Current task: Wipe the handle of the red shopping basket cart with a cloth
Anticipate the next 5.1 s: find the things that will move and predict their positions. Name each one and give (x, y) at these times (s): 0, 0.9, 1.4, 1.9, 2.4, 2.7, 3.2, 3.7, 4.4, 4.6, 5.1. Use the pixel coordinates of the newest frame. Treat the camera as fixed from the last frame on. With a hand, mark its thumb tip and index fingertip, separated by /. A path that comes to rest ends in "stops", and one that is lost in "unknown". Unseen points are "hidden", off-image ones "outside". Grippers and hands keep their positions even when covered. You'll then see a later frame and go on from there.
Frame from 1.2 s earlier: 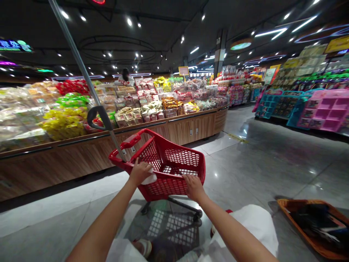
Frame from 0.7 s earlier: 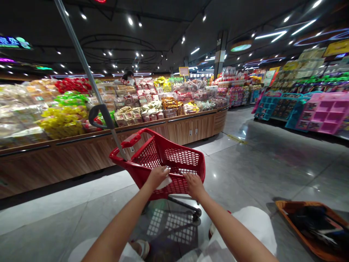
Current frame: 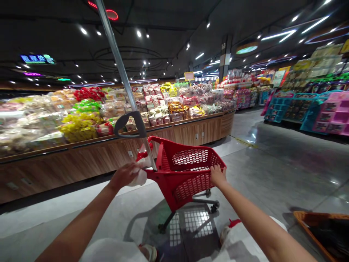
red shopping cart with flag pole: (183, 169) (192, 166) (194, 161) (194, 160) (190, 160) (188, 160) (183, 161) (180, 162) (178, 162) stops
white cloth: (139, 177) (167, 163) (187, 161) (183, 159) (181, 157) (187, 161) (181, 163) (166, 163) (165, 165) (176, 166) (166, 165)
left hand: (139, 170)/(142, 167) (165, 159)/(166, 157) (189, 159)/(189, 153) (184, 154)/(185, 153) (180, 150)/(178, 151) (189, 153)/(185, 152) (184, 156)/(181, 156) (164, 155)/(163, 154) (163, 157)/(162, 158) (177, 159)/(175, 160) (165, 158)/(164, 159)
right hand: (212, 176)/(210, 168) (189, 164)/(189, 170) (194, 165)/(193, 157) (199, 161)/(197, 156) (196, 162)/(195, 157) (194, 161)/(192, 156) (192, 163)/(191, 159) (188, 163)/(188, 161) (186, 164)/(186, 161) (185, 164)/(185, 164) (184, 165)/(183, 162)

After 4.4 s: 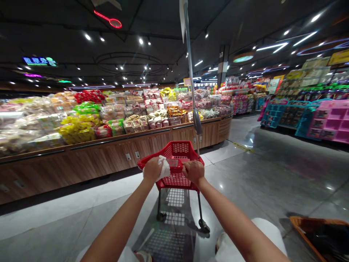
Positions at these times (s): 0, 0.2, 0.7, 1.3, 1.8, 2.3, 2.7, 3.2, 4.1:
red shopping cart with flag pole: (176, 165) (175, 166) (174, 166) (177, 165) (177, 162) (173, 166) (170, 167) (168, 173) (166, 174)
white cloth: (163, 167) (173, 169) (164, 168) (154, 170) (176, 176) (177, 176) (174, 175) (188, 181) (178, 181)
left hand: (162, 160)/(161, 160) (175, 162)/(173, 162) (163, 161)/(162, 162) (154, 160)/(152, 161) (174, 167)/(173, 168) (174, 169)/(174, 170) (171, 166)/(171, 171) (189, 171)/(188, 172) (177, 170)/(177, 174)
right hand: (184, 167)/(184, 164) (182, 167)/(183, 167) (181, 168)/(181, 165) (190, 164)/(188, 162) (183, 161)/(179, 157) (198, 156)/(197, 165) (185, 169)/(189, 173) (198, 166)/(201, 171) (200, 164)/(202, 170)

